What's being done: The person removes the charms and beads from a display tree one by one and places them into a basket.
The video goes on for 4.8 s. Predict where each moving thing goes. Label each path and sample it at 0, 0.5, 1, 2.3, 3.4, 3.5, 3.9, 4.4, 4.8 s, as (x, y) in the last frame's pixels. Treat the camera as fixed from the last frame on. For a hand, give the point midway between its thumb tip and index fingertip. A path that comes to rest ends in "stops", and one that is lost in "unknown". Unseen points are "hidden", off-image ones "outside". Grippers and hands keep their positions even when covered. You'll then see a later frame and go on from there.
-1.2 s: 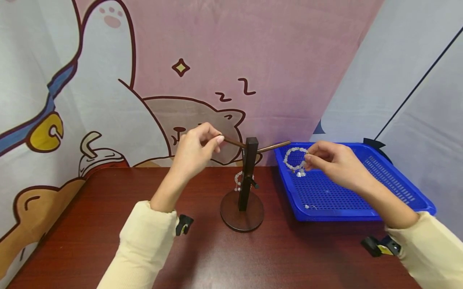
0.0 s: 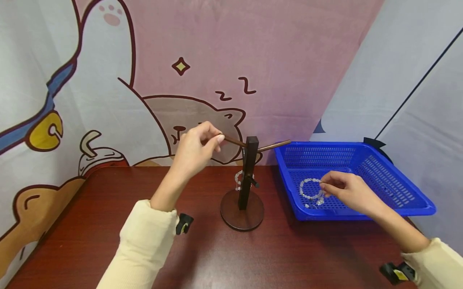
white bead bracelet with charms: (312, 189) (305, 203) stops
left hand: (228, 137) (228, 138) (227, 137) (228, 137) (228, 141) (230, 148) (256, 179) (263, 185) (259, 185)
right hand: (326, 187) (325, 192) (319, 183) (289, 145) (291, 147) (290, 147) (291, 147) (291, 148) (296, 153)

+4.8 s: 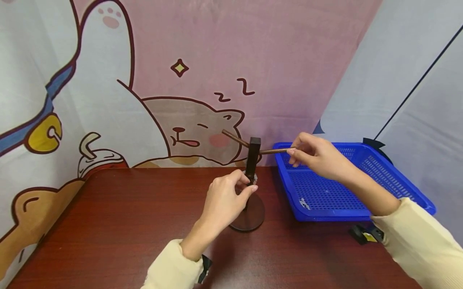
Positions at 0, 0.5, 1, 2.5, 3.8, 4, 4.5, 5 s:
pale pink bead bracelet with charms: (254, 181) (254, 181) (254, 181) (254, 181) (254, 181) (254, 181) (254, 181) (254, 190)
left hand: (258, 186) (248, 183) (240, 177) (233, 164) stops
right hand: (295, 153) (297, 165) (293, 173) (270, 185) (272, 196) (269, 199) (263, 202) (262, 202)

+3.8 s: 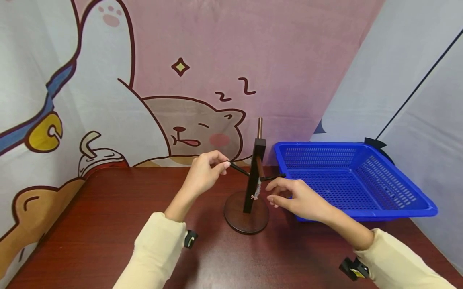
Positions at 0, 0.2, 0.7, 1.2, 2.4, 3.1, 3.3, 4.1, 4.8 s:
pale pink bead bracelet with charms: (258, 189) (258, 189) (258, 189) (257, 191) (260, 191) (270, 183) (274, 182) (299, 178) (313, 186)
right hand: (273, 196) (270, 199) (264, 203) (263, 202) (269, 198) (280, 191) (284, 189) (311, 185) (328, 192)

